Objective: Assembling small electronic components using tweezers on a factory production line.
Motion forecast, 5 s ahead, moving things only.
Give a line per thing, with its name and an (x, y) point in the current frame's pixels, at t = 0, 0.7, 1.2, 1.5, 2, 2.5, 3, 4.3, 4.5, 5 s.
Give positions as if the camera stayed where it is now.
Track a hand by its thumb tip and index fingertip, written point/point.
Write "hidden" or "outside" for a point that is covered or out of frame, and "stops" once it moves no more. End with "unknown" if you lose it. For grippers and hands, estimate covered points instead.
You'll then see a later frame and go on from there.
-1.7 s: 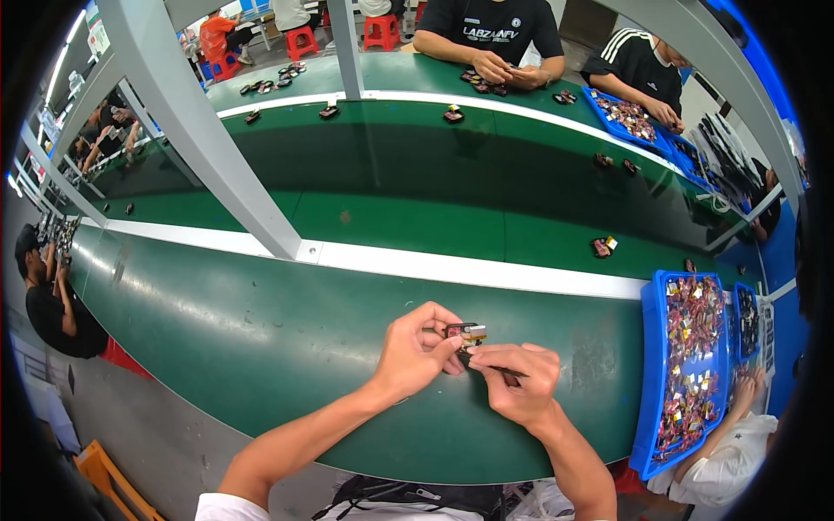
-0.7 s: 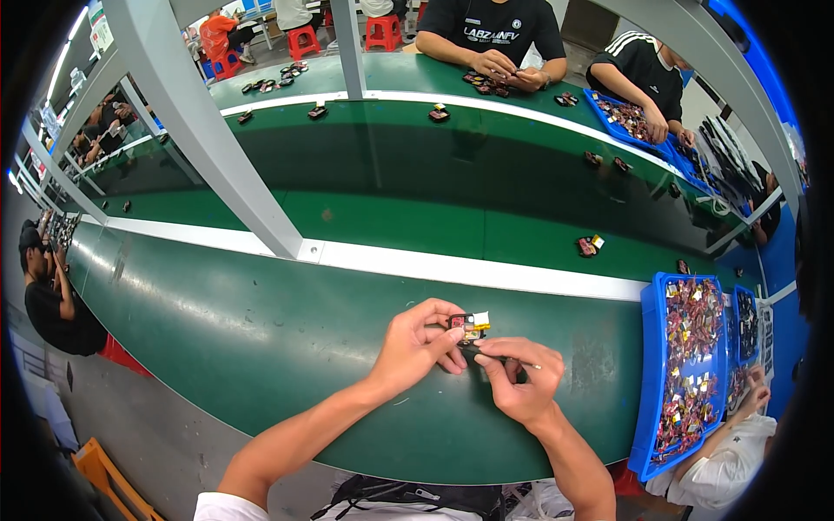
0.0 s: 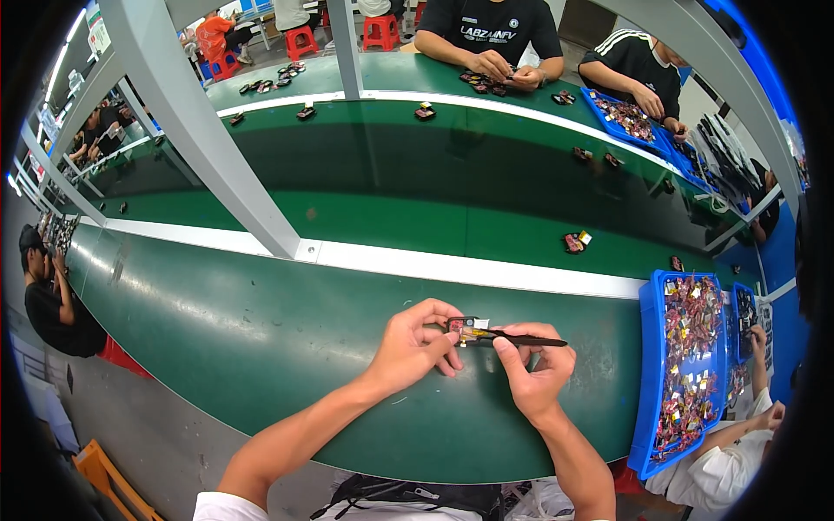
black tweezers: (519, 340) (504, 341) (497, 341) (493, 339) (506, 330) (511, 332) (515, 330) (516, 347) (516, 346) (513, 353)
small black electronic module with battery: (468, 330) (411, 225) (381, 204) stops
small black electronic module with battery: (576, 241) (576, 241) (576, 241) (564, 244) (483, 310) (478, 333) stops
left hand: (457, 336)/(461, 319) (416, 229)/(414, 223) (506, 219)/(502, 221) (540, 231)/(521, 240) (448, 293)/(441, 296) (458, 327)/(459, 318) (466, 330)/(468, 319) (463, 324)/(473, 320) (464, 326)/(472, 321) (459, 321)/(465, 320)
right hand: (499, 337)/(508, 331) (485, 339)/(495, 332) (483, 339)/(492, 332) (478, 338)/(487, 331) (486, 336)/(492, 329) (491, 338)/(498, 330) (494, 336)/(499, 329) (492, 349)/(499, 344) stops

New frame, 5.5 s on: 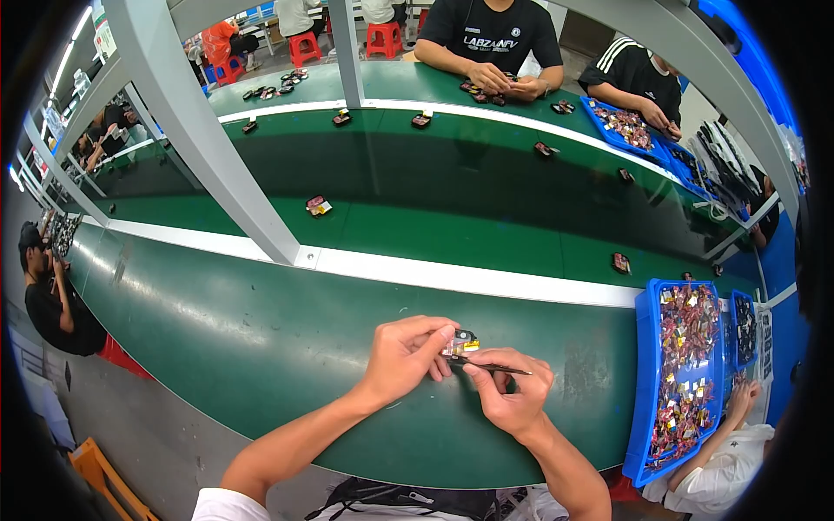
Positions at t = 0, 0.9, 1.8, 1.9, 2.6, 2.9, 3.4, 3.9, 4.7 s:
black tweezers: (491, 367) (488, 380) (471, 393) (471, 393) (481, 387) (477, 374) (471, 360) (474, 359) (487, 351)
small black electronic module with battery: (461, 345) (464, 348) (461, 346) (462, 346) (463, 342) (441, 297) (408, 256) (377, 219) (377, 219)
small black electronic module with battery: (620, 263) (620, 263) (620, 263) (620, 263) (620, 263) (620, 263) (620, 263) (608, 268) (504, 345)
left hand: (449, 331)/(458, 329) (456, 340)/(461, 330) (456, 338)/(454, 330) (456, 338)/(455, 330) (453, 337)/(457, 327) (426, 289)/(426, 282) (451, 204)/(441, 198) (556, 242)/(543, 247) (485, 268)/(471, 273)
right hand: (470, 364)/(477, 358) (469, 368)/(471, 370) (472, 380)/(459, 376) (472, 380)/(460, 376) (475, 369)/(466, 368) (469, 362)/(468, 362) (467, 355)/(469, 350) (470, 353)/(472, 346) (476, 350)/(481, 347)

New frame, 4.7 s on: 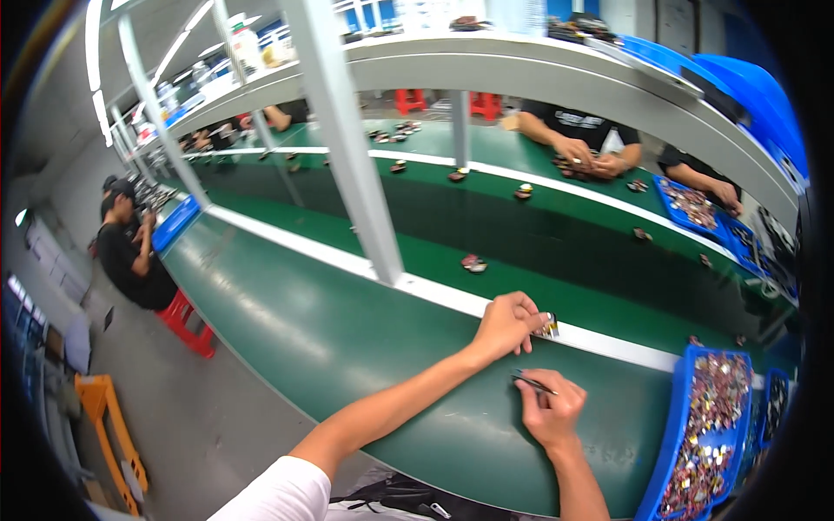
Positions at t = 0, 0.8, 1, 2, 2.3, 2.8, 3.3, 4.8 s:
black tweezers: (534, 384) (551, 387) (550, 389) (552, 399) (558, 390) (564, 384) (569, 382) (567, 396)
small black electronic module with battery: (546, 326) (510, 361) (515, 367) (523, 374) (525, 376) (531, 380) stops
left hand: (547, 316)/(535, 319) (509, 359)/(511, 357) (513, 364)/(514, 362) (519, 370)/(522, 365) (524, 371)/(527, 367) (526, 375)/(532, 367) (526, 374)/(533, 367) (532, 370)/(538, 365)
right hand: (525, 382)/(530, 379) (536, 386)/(541, 382) (535, 385)/(541, 382) (536, 389)/(538, 385) (541, 389)/(547, 383) (547, 387)/(552, 381) (553, 386)/(556, 380) (550, 392)/(556, 390)

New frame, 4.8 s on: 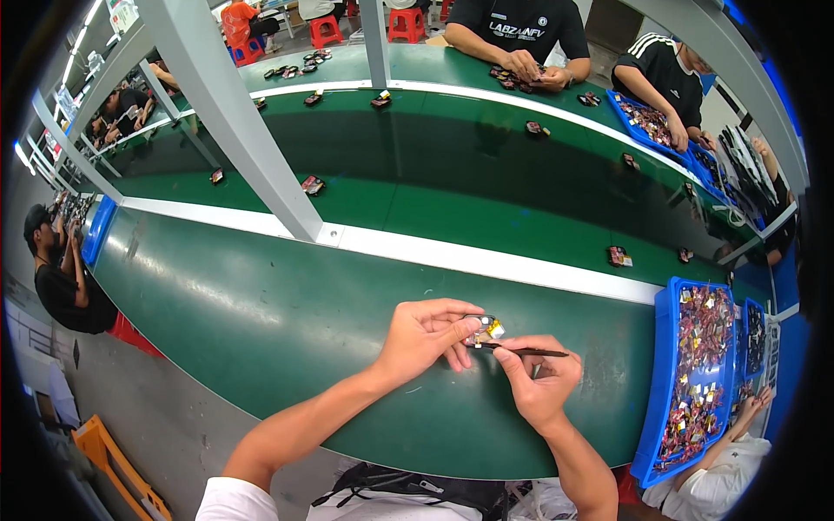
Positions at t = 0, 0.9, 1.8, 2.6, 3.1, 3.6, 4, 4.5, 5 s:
black tweezers: (524, 352) (514, 375) (514, 362) (507, 348) (519, 339) (539, 333) (534, 340) (540, 334) (542, 337)
small black electronic module with battery: (483, 331) (489, 337) (495, 317) (410, 196) stops
small black electronic module with battery: (619, 257) (619, 257) (619, 257) (604, 257) (581, 288) (511, 343) (519, 345) (527, 342) (526, 341)
left hand: (474, 322)/(482, 312) (477, 322)/(484, 315) (466, 304)/(469, 295) (567, 236)/(554, 238) (523, 255)/(511, 258) (476, 315)/(472, 312) (486, 322)/(481, 318) (490, 326)/(489, 316) (489, 322)/(492, 315)
right hand: (502, 348)/(508, 345) (495, 358)/(496, 361) (498, 350)/(501, 347) (497, 342)/(503, 339) (504, 340)/(511, 339) (519, 336)/(525, 330) stops

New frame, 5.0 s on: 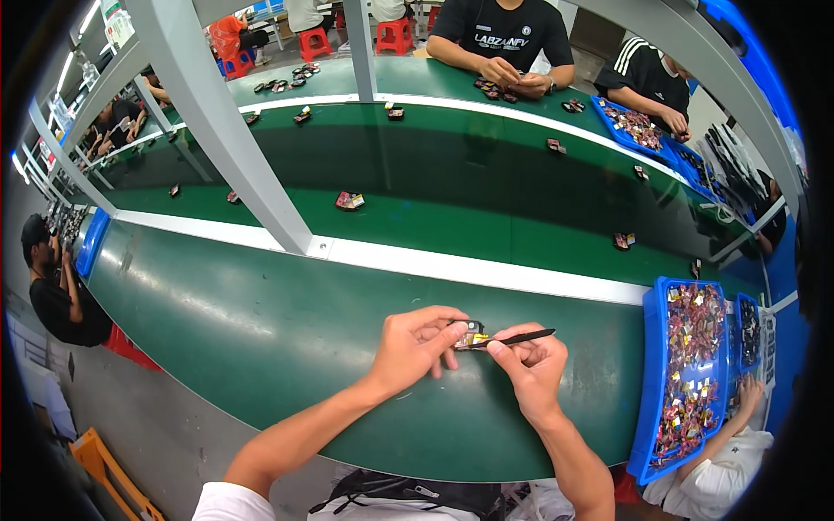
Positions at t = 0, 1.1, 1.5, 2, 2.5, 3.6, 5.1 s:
black tweezers: (516, 339) (512, 352) (511, 355) (505, 360) (493, 386) (498, 352) (517, 336)
small black electronic module with battery: (470, 336) (458, 343) (460, 341) (456, 341) (458, 343) (403, 214) (398, 214)
small black electronic module with battery: (624, 240) (624, 240) (624, 240) (624, 240) (624, 240) (624, 240) (481, 319)
left hand: (460, 326)/(464, 318) (461, 327)/(473, 325) (461, 326)/(472, 326) (458, 324)/(468, 322) (466, 338)/(471, 325) (400, 200)/(389, 196) (465, 307)/(465, 305)
right hand: (492, 344)/(498, 336) (488, 350)/(494, 347) (487, 352)/(494, 348) (482, 356)/(490, 351) (478, 365)/(474, 367) (485, 339)/(491, 337) (493, 341)/(500, 336)

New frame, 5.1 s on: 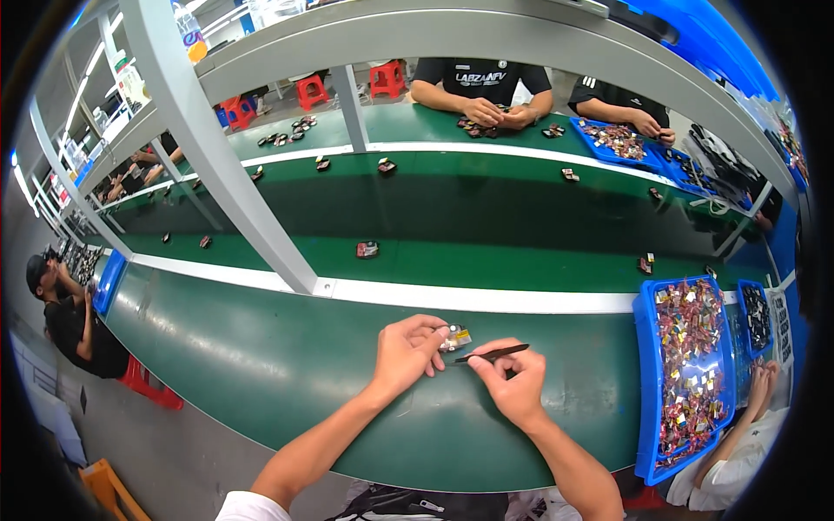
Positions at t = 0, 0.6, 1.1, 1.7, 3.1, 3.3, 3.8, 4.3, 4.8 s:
black tweezers: (494, 353) (495, 353) (499, 348) (496, 359) (493, 360) (485, 367) (478, 388) stops
small black electronic module with battery: (455, 339) (444, 337) (442, 335) (443, 340) (435, 337) (434, 337) (437, 342) (439, 342) (446, 344)
left hand: (445, 331)/(447, 330) (448, 339)/(449, 334) (450, 343)/(453, 334) (447, 339)/(457, 337) (443, 338)/(454, 336) (443, 338)/(454, 336) (445, 340)/(454, 337) (452, 348)/(454, 336) (451, 345)/(452, 336)
right hand: (472, 360)/(477, 354) (480, 358)/(486, 350) (482, 354)/(486, 346) (477, 358)/(482, 356) (471, 361)/(477, 355) (468, 365)/(474, 358) (462, 372)/(460, 373) stops

